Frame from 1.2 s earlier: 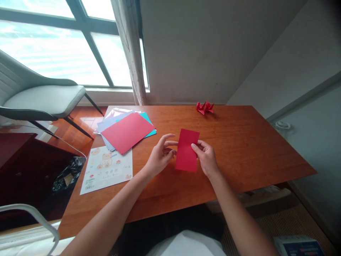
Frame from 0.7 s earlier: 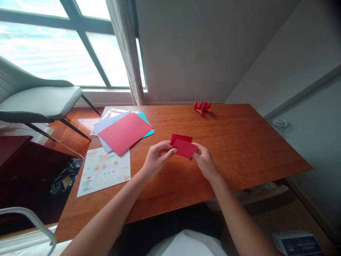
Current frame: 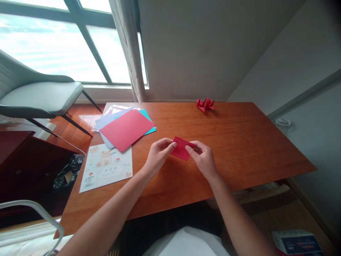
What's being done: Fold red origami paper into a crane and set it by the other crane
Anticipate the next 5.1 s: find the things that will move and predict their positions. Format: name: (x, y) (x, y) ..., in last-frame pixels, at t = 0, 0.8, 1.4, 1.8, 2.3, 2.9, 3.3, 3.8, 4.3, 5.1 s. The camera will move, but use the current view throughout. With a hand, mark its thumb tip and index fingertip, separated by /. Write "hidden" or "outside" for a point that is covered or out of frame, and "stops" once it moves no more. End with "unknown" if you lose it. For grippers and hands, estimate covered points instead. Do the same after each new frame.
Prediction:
small red origami paper: (182, 149) (182, 149) (182, 149) (182, 149) (184, 154) (186, 160) (187, 155) (181, 150) (182, 150) (184, 149)
left hand: (178, 143)/(177, 146) (178, 143)/(177, 147) (178, 144)/(177, 147) (179, 144)/(177, 147) (181, 149)/(181, 152) (183, 152)/(182, 156) (183, 149)/(181, 151) (177, 143)/(175, 145) (176, 141)/(175, 142) (178, 143)/(178, 147)
right hand: (186, 146)/(185, 146) (187, 147)/(185, 147) (188, 147)/(185, 146) (188, 146)/(185, 146) (186, 146)/(184, 145) (184, 149)/(183, 151) (188, 144)/(187, 145) (188, 143)/(187, 143) (189, 143)/(188, 143) (190, 141)/(189, 142)

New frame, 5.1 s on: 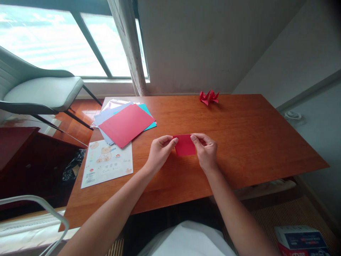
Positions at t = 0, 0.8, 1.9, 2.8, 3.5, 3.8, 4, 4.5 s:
small red origami paper: (185, 145) (186, 142) (186, 142) (181, 148) (184, 146) (189, 143) (189, 142) (179, 150)
left hand: (178, 139)/(178, 144) (180, 141)/(177, 147) (183, 142)/(181, 146) (175, 139)/(171, 147) (179, 141)/(173, 151) (184, 146)/(184, 151) (182, 144)/(182, 151) (175, 138)/(171, 150)
right hand: (191, 137)/(190, 137) (195, 134)/(194, 135) (196, 134)/(195, 135) (189, 139)/(188, 140) (193, 138)/(192, 139) (198, 135)/(198, 138) (197, 135)/(197, 136) (186, 141)/(186, 143)

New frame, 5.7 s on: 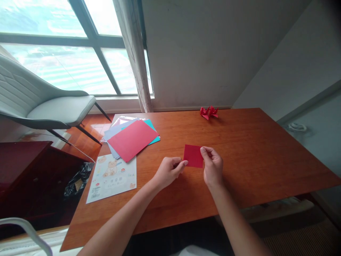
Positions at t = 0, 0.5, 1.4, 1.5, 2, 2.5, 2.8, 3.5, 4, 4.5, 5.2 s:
small red origami paper: (193, 156) (185, 152) (184, 164) (183, 166) (178, 169) (183, 173) (186, 175) (188, 164) (187, 165) (178, 161) (185, 160)
left hand: (188, 161)/(180, 174) (184, 157)/(187, 151) (183, 157)/(183, 163) (182, 156)/(180, 164) (177, 156)/(171, 165) (181, 162)/(179, 168) (181, 162)/(178, 170) (182, 157)/(182, 158) (182, 160)/(183, 155) (176, 153)/(174, 157) (182, 156)/(182, 159)
right hand: (203, 148)/(202, 149) (191, 158)/(189, 155) (188, 156)/(187, 153) (186, 159)/(185, 158) (186, 159)/(187, 163) (184, 161)/(186, 165) (185, 162)/(186, 165) (192, 153)/(192, 157) (190, 154)/(191, 158) (189, 159)/(186, 152) (193, 153)/(200, 140)

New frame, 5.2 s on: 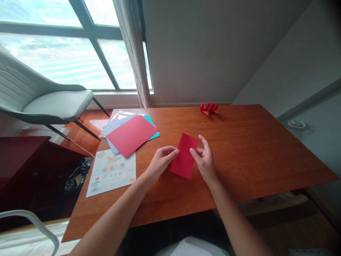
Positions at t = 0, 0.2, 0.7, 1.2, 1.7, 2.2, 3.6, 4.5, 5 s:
left hand: (181, 151)/(181, 155) (181, 150)/(180, 155) (182, 153)/(177, 143) (185, 160)/(184, 145) (180, 152)/(179, 151) (184, 152)/(180, 152) (180, 150)/(180, 153) (179, 151)/(178, 154) (174, 147)/(174, 150)
right hand: (192, 149)/(199, 136) (192, 149)/(191, 143) (186, 154)/(186, 145) (192, 153)/(187, 147) (194, 147)/(191, 142) (188, 148)/(187, 147) (189, 150)/(188, 148) (192, 146)/(190, 151) (187, 148)/(185, 152)

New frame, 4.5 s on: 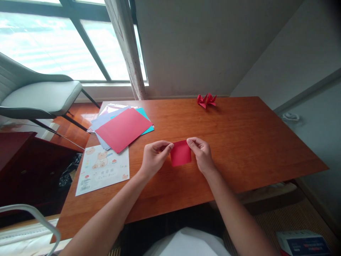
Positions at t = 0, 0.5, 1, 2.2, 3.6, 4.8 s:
small red origami paper: (181, 153) (177, 149) (170, 143) (176, 148) (170, 147) (179, 150)
left hand: (174, 146)/(173, 149) (169, 142)/(168, 145) (164, 137)/(164, 140) (169, 141)/(168, 143) (171, 147)/(172, 148) (174, 146)/(172, 147)
right hand: (187, 141)/(185, 146) (182, 143)/(181, 147) (181, 144)/(180, 151) (181, 144)/(181, 151) (179, 148)/(175, 143) (181, 147)/(181, 144)

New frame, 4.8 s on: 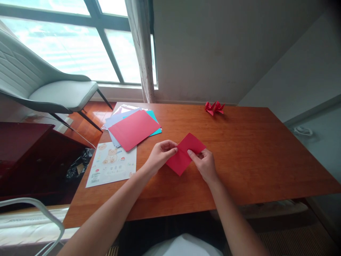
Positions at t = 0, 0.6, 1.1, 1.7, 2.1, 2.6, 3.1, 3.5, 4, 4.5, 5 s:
small red origami paper: (185, 154) (192, 147) (183, 148) (185, 147) (184, 146) (181, 147) (185, 148) (188, 148) (184, 157) (184, 158) (180, 159)
left hand: (181, 149)/(179, 149) (174, 141)/(175, 145) (179, 147)/(177, 145) (177, 145)/(174, 135) (180, 147)/(178, 139) (177, 145)/(176, 139) (181, 148)/(178, 142) (185, 151)/(186, 151) (179, 145)/(181, 148) (185, 152)/(183, 153) (180, 147)/(176, 155)
right hand: (188, 150)/(188, 148) (197, 149)/(195, 146) (186, 156)/(183, 152) (190, 156)/(185, 146) (196, 152)/(188, 148) (190, 150)/(190, 143) (189, 149)/(194, 137) (186, 152)/(186, 147) (193, 151)/(189, 152) (190, 151)/(188, 149) (188, 152)/(188, 155)

